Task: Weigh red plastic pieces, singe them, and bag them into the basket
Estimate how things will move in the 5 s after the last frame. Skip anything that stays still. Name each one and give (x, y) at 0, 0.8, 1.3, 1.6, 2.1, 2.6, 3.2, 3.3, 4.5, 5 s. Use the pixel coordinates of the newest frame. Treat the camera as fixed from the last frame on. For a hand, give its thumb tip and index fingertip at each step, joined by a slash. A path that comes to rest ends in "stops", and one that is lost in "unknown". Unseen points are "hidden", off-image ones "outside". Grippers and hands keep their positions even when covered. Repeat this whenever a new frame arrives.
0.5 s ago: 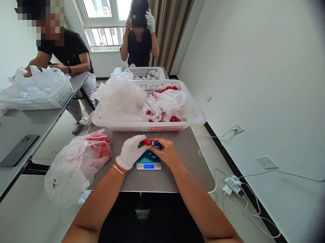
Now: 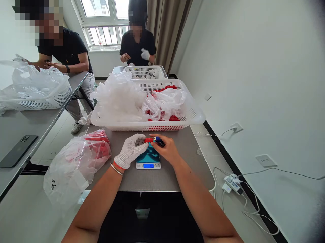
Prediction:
red plastic heart piece: (149, 140) (147, 138) (149, 140) (146, 138) (148, 141) (150, 141) (150, 141) (150, 141) (134, 134) (130, 137)
blue lighter: (159, 141) (159, 140) (159, 138) (159, 135) (163, 140) (170, 141) stops
left hand: (148, 144)/(146, 139) (147, 143)/(145, 138) (149, 143)/(146, 139) (146, 141)/(145, 138) (146, 143)/(147, 139) (148, 142)/(148, 141) (148, 142)/(148, 142) (146, 141)/(147, 140) (138, 134)/(138, 132) (133, 131)/(135, 132)
right hand: (152, 141)/(151, 139) (160, 137)/(162, 148) (160, 136)/(163, 147) (158, 135)/(159, 142) (156, 138)/(155, 136) (149, 142)/(149, 142) (148, 144)/(149, 144) (150, 142)/(150, 142) (149, 117)/(145, 113) (119, 97)/(122, 95)

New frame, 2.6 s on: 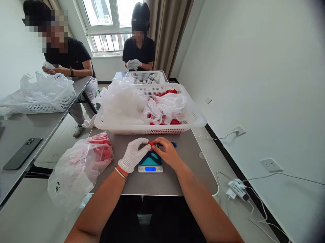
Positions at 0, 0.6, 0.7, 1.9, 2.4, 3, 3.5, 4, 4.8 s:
red plastic heart piece: (152, 144) (153, 144) (152, 144) (137, 137) (133, 140) (128, 144) hidden hidden hidden
small white plastic bag: hidden hidden hidden hidden (124, 105) (146, 114) (158, 144) (152, 153) (161, 143)
left hand: (150, 145)/(150, 145) (150, 145)/(151, 145) (148, 144)/(149, 143) (140, 137)/(140, 135) (136, 134)/(137, 135) (125, 131)/(132, 143) (144, 140)/(141, 152) (152, 152)/(144, 160) (135, 136)/(136, 149)
right hand: (152, 145)/(151, 145) (150, 147)/(151, 147) (152, 145)/(152, 145) (151, 121)/(147, 117) (122, 101)/(125, 99) (155, 104)/(158, 101) (179, 146)/(180, 142) (161, 138)/(157, 140) (186, 148)/(184, 146)

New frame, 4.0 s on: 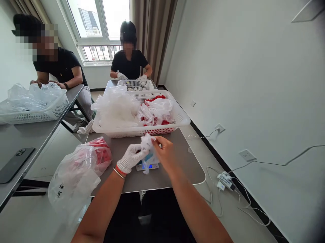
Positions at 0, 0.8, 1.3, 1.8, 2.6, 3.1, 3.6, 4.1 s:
red plastic heart piece: hidden hidden hidden (126, 152) (157, 150) (156, 156) (153, 162) (151, 168)
small white plastic bag: (148, 150) (155, 141) (153, 146) (154, 152) (162, 157) (168, 158) (160, 158) (146, 154)
left hand: (148, 150)/(142, 157) (132, 136)/(134, 148) (140, 143)/(140, 150) (135, 143)/(137, 142) (160, 153)/(166, 143) (154, 160)/(165, 145) (152, 152)/(152, 154) (135, 137)/(135, 138)
right hand: (155, 137)/(152, 139) (177, 144)/(175, 142) (169, 149)/(160, 145) (156, 156)/(163, 142) (165, 153)/(168, 142) (174, 154)/(179, 141) (163, 163)/(172, 145) (152, 163)/(149, 167)

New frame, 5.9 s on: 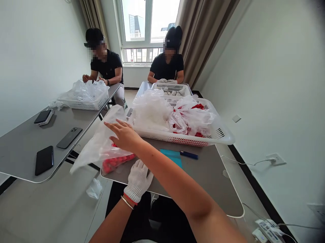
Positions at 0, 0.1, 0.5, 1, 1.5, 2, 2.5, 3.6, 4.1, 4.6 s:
blue lighter: (189, 155) (189, 155) (189, 155) (189, 155) (189, 155) (189, 155) (189, 155) (186, 151) (186, 144) (186, 152)
large clear bag of red pieces: (106, 145) (108, 146) (107, 148) (107, 151) (113, 155) stops
red plastic heart piece: hidden hidden hidden (119, 146) (169, 156) (173, 158) (172, 157) (168, 146) (168, 146) (171, 148)
right hand: (111, 140)/(106, 128) (117, 138)/(111, 132) unknown

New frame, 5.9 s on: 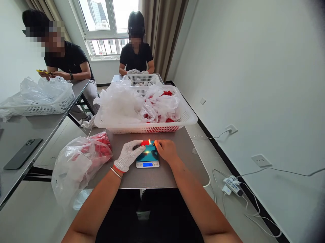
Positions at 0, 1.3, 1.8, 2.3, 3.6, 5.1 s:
blue lighter: (155, 143) (157, 142) (153, 145) (157, 141) (153, 144) (166, 141)
right hand: (156, 140)/(160, 150) (148, 142)/(146, 139) (147, 144)/(144, 140) (157, 135)/(162, 147) (153, 141)/(154, 148) (147, 147)/(148, 147)

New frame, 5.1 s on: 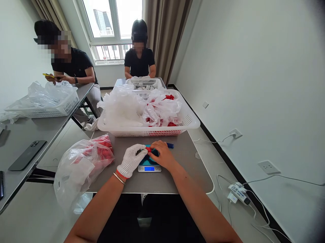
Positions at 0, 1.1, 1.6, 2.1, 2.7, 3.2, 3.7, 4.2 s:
red plastic heart piece: (149, 150) (150, 148) (149, 150) hidden hidden hidden (129, 150) (130, 156)
small white plastic bag: hidden hidden hidden hidden hidden (131, 115) (132, 104) (134, 145)
right hand: (148, 151)/(149, 151) (148, 151)/(147, 147) (149, 151)/(143, 145) (151, 126)/(148, 126) (125, 123)/(128, 123) (133, 106)/(139, 110) (144, 100)/(140, 97) (142, 144)/(145, 141)

